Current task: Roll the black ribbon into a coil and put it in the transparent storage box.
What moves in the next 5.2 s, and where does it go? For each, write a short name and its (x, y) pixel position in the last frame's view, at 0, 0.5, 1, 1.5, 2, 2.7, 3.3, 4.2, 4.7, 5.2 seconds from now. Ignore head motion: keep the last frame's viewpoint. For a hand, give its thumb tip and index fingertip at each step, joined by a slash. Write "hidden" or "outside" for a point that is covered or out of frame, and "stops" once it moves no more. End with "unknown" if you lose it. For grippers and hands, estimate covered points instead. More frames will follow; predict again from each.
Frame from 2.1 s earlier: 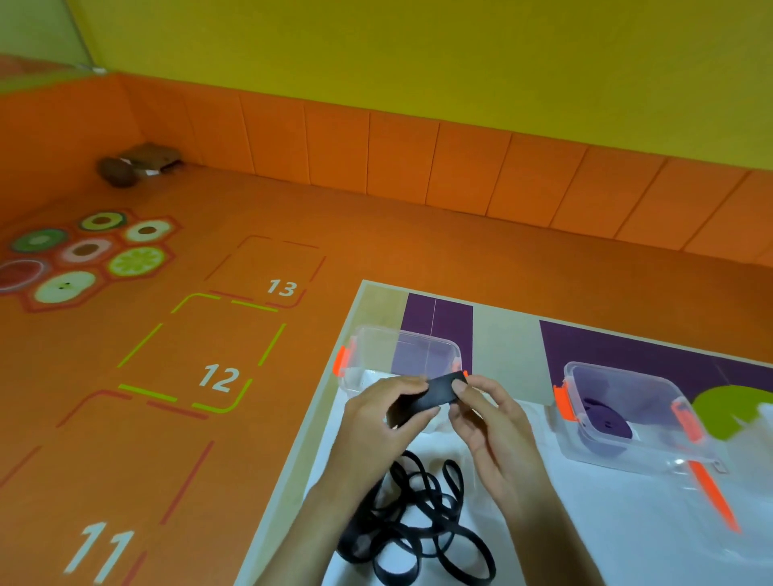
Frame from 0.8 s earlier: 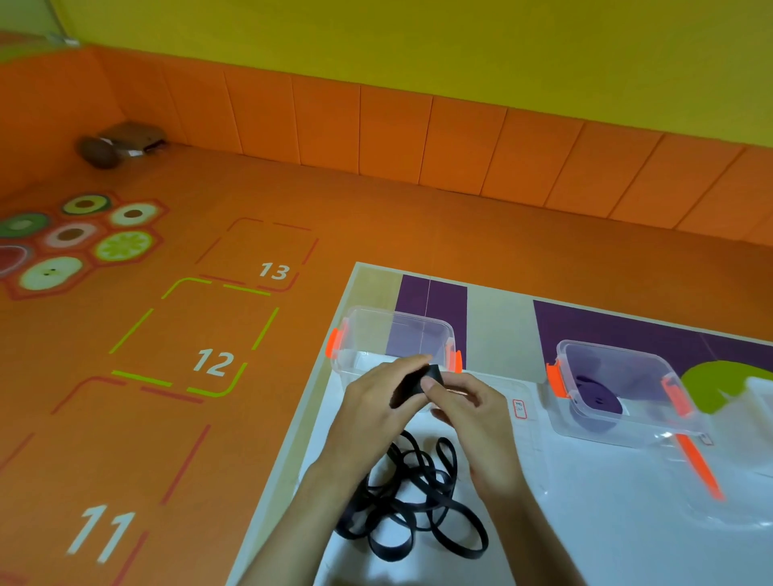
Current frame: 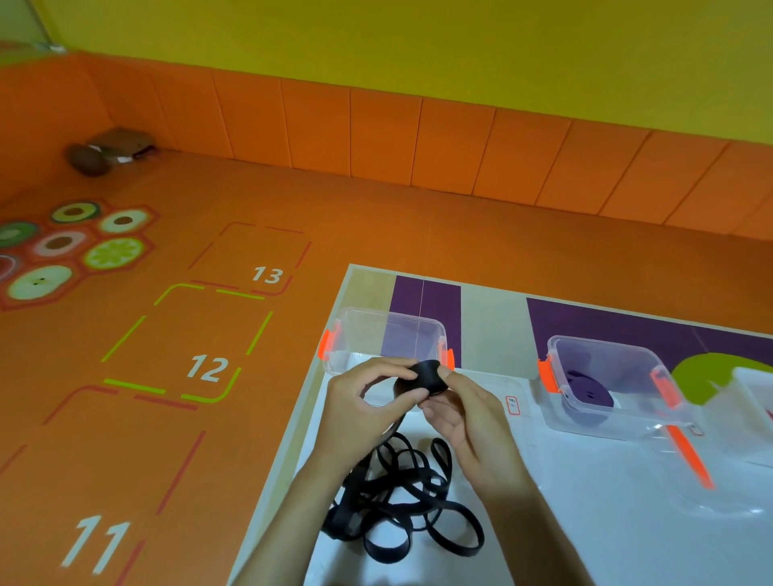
wide black ribbon: (422, 379) (428, 369) (414, 362) (415, 350) (423, 363) (421, 367) (416, 379) (420, 365) (425, 347) (427, 351)
left hand: (421, 388)/(414, 368) (421, 370)/(421, 353) (410, 365)/(402, 342) (413, 356)/(406, 336) (421, 364)/(418, 350) (414, 359)/(411, 339) (412, 378)/(409, 358) (413, 357)/(414, 346) (414, 358)/(412, 340) (416, 360)/(414, 339)
right hand: (439, 369)/(424, 369) (439, 367)/(433, 367) (426, 368)/(417, 353) (432, 352)/(420, 347) (440, 351)/(431, 348) (429, 376)/(427, 364) (425, 383)/(421, 369) (423, 367)/(417, 360) (443, 347)/(441, 332) (439, 352)/(435, 350)

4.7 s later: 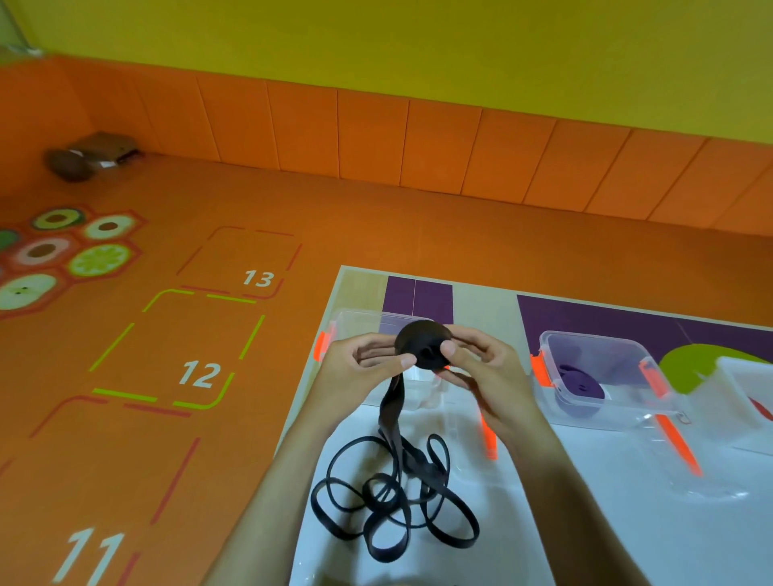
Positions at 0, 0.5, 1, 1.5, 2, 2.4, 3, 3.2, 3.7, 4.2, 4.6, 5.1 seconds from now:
wide black ribbon: (423, 346) (425, 350) (423, 351) (445, 289) (445, 268) (433, 292) (419, 347) (441, 312) (431, 340) (435, 359) (432, 359) (437, 354)
left hand: (412, 356)/(410, 339) (414, 358)/(412, 338) (409, 364)/(408, 343) (425, 291)/(427, 273) (396, 289)/(421, 263) (415, 285)/(415, 277) (425, 348)/(419, 332) (427, 322)/(425, 301) (423, 347)/(422, 318) (431, 361)/(439, 333) (436, 351)/(438, 330) (424, 356)/(428, 331)
right hand: (440, 345)/(438, 330) (436, 350)/(433, 348) (439, 349)/(434, 341) (465, 284)/(460, 277) (467, 259)/(465, 256) (451, 295)/(449, 291) (434, 349)/(429, 328) (462, 313)/(454, 304) (448, 345)/(441, 335) (452, 363)/(447, 345) (443, 364)/(438, 341) (460, 351)/(454, 336)

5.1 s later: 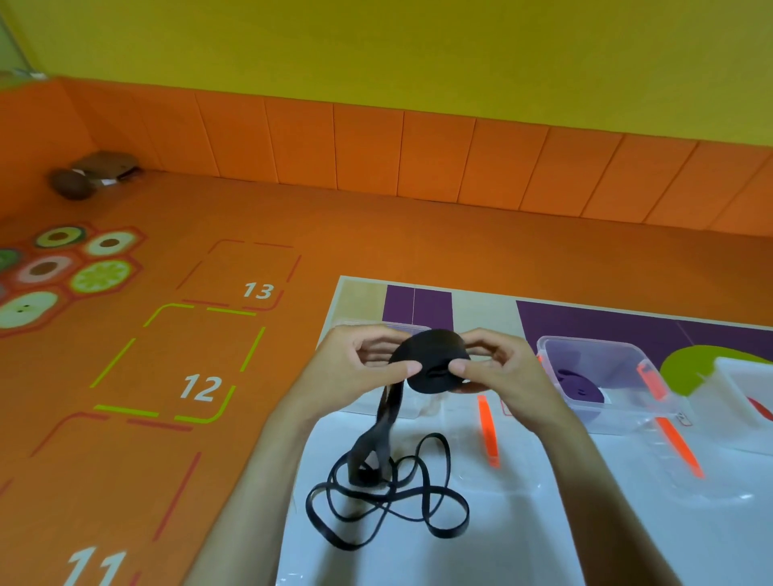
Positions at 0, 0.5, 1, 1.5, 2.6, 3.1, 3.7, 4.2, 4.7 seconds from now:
wide black ribbon: (430, 361) (412, 371) (416, 353) (418, 363) (393, 361) (419, 357) (411, 372) (406, 392) (416, 386)
left hand: (417, 364)/(420, 339) (407, 361)/(406, 339) (399, 353)/(396, 328) (404, 368)/(405, 346) (375, 337)/(381, 334) (388, 368)/(385, 364) (389, 360)/(386, 349) (394, 382)/(390, 347) (408, 373)/(407, 346)
right hand: (452, 358)/(446, 344) (422, 376)/(421, 359) (424, 364)/(416, 343) (439, 356)/(433, 340) (413, 362)/(396, 354) (440, 346)/(427, 342) (433, 376)/(426, 370) (425, 404)/(415, 385) (430, 389)/(422, 369)

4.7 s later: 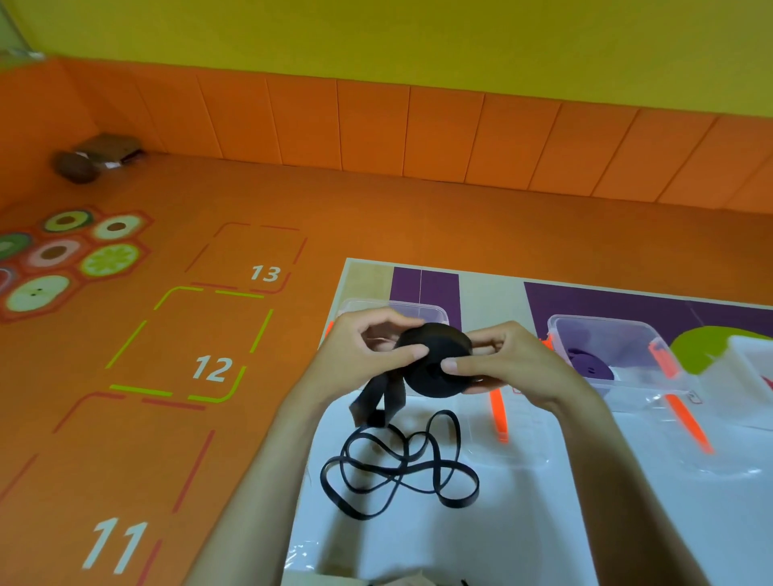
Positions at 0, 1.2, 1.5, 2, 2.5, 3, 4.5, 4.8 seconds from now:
wide black ribbon: (432, 360) (439, 345) (468, 332) (452, 344) (457, 339) (449, 359) (451, 352) (447, 344)
left hand: (424, 347)/(423, 321) (383, 387)/(379, 386) (374, 406)/(385, 389) (344, 356)/(336, 359) (459, 333)/(447, 280) (451, 359)/(448, 336) (437, 359)/(436, 339) (432, 339)/(430, 319)
right hand: (447, 362)/(437, 344) (463, 330)/(458, 315) (495, 317)/(486, 310) (473, 335)/(472, 319) (471, 337)/(471, 305) (462, 357)/(465, 330) (468, 352)/(461, 333) (461, 339)/(455, 318)

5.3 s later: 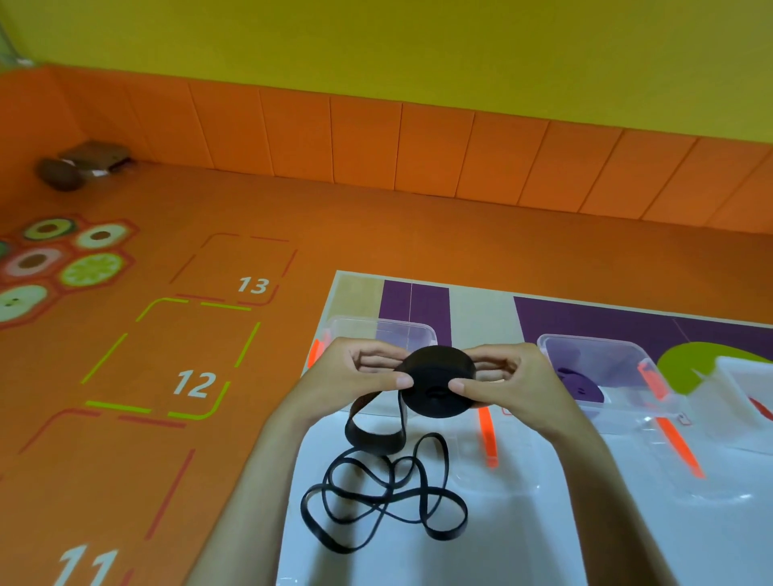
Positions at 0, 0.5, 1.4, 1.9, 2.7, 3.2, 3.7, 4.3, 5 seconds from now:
wide black ribbon: (435, 382) (404, 393) (404, 390) (463, 371) (491, 407) (448, 381) (406, 352) (385, 366) (378, 379)
left hand: (411, 378)/(415, 353) (397, 385)/(399, 367) (378, 380)/(375, 364) (429, 376)/(425, 365) (482, 388)/(465, 367) (408, 371)/(424, 367) (392, 353)/(378, 335) (373, 363)/(369, 352) (361, 380)/(360, 365)
right hand: (452, 383)/(448, 357) (425, 397)/(419, 358) (425, 381)/(419, 367) (491, 365)/(477, 353) (515, 388)/(509, 370) (473, 368)/(469, 356) (425, 346)/(424, 347) (394, 364)/(399, 369) (392, 376)/(396, 384)

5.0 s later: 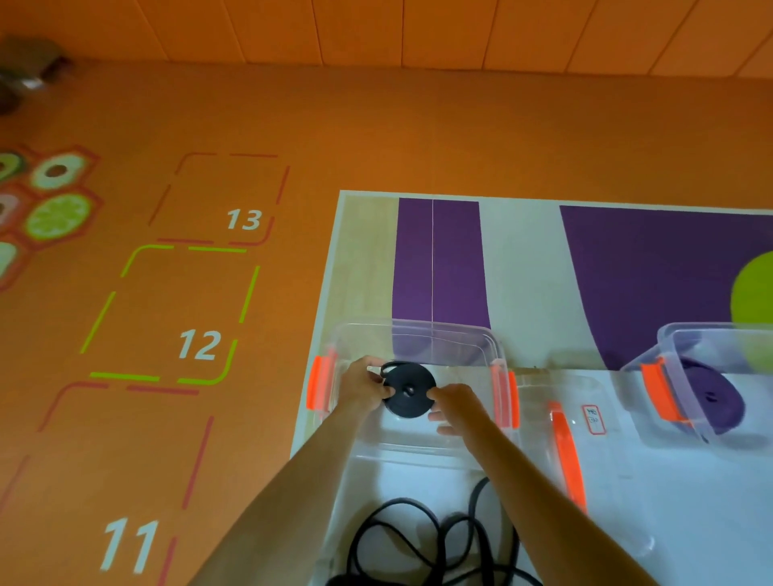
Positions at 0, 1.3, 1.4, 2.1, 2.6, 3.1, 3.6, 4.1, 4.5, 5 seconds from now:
wide black ribbon: (408, 389) (404, 438) stops
narrow black ribbon: (429, 550) (429, 550) (429, 550) (440, 562) outside outside outside outside outside outside
left hand: (386, 398)/(382, 372) (357, 490)/(370, 467) (353, 543)/(367, 514) outside outside outside outside outside outside outside
right hand: (429, 394)/(435, 399) (488, 486)/(473, 474) (500, 535)/(487, 525) outside outside outside outside outside outside outside

